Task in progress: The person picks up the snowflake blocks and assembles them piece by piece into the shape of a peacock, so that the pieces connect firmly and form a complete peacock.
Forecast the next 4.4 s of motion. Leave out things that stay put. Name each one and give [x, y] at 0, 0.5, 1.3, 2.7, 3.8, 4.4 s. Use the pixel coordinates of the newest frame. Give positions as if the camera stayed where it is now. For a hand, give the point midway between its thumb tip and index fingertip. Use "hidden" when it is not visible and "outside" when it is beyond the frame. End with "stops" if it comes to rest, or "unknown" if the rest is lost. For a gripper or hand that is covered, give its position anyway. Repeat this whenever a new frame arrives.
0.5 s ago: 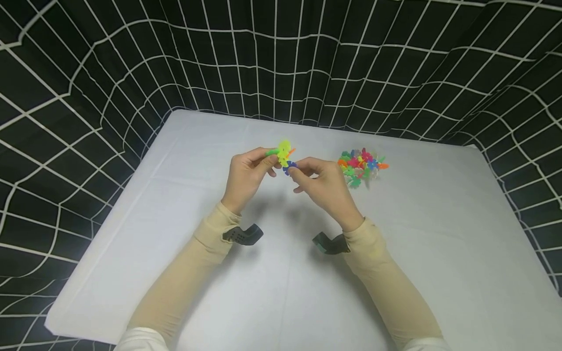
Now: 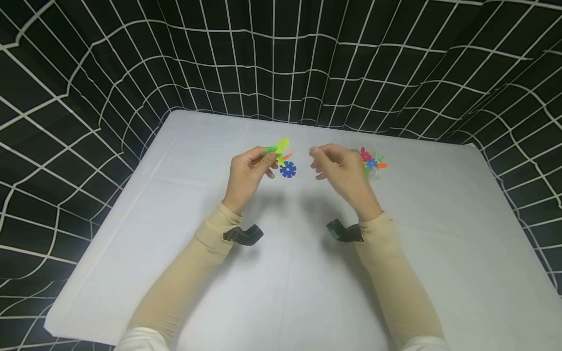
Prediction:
small yellow-green snowflake block assembly: [280, 151] [278, 150] [276, 150] [275, 150] [289, 159] [285, 161]
blue snowflake block: [288, 170] [285, 168] [284, 168] [279, 169] [285, 184] [279, 183]
large multicolored snowflake block assembly: [368, 163] [368, 163] [355, 166] [349, 132] [293, 156] [293, 160]
left hand: [283, 154] [280, 152] [280, 151] [278, 150] [292, 163] [288, 162]
right hand: [318, 154] [368, 151] [369, 167] [360, 134] [326, 153] [320, 160]

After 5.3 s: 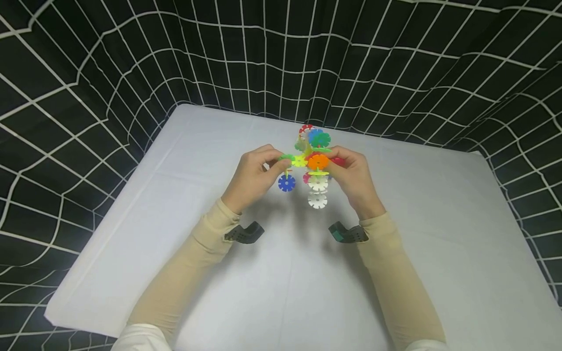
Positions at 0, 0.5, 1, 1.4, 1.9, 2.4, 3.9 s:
small yellow-green snowflake block assembly: [294, 161] [293, 162] [294, 166] [294, 165] [302, 151] [307, 155] hidden
blue snowflake block: [286, 182] [285, 183] [280, 182] [281, 182] [294, 163] hidden hidden
left hand: [296, 163] [296, 164] [295, 165] [295, 164] [285, 154] [290, 162] unknown

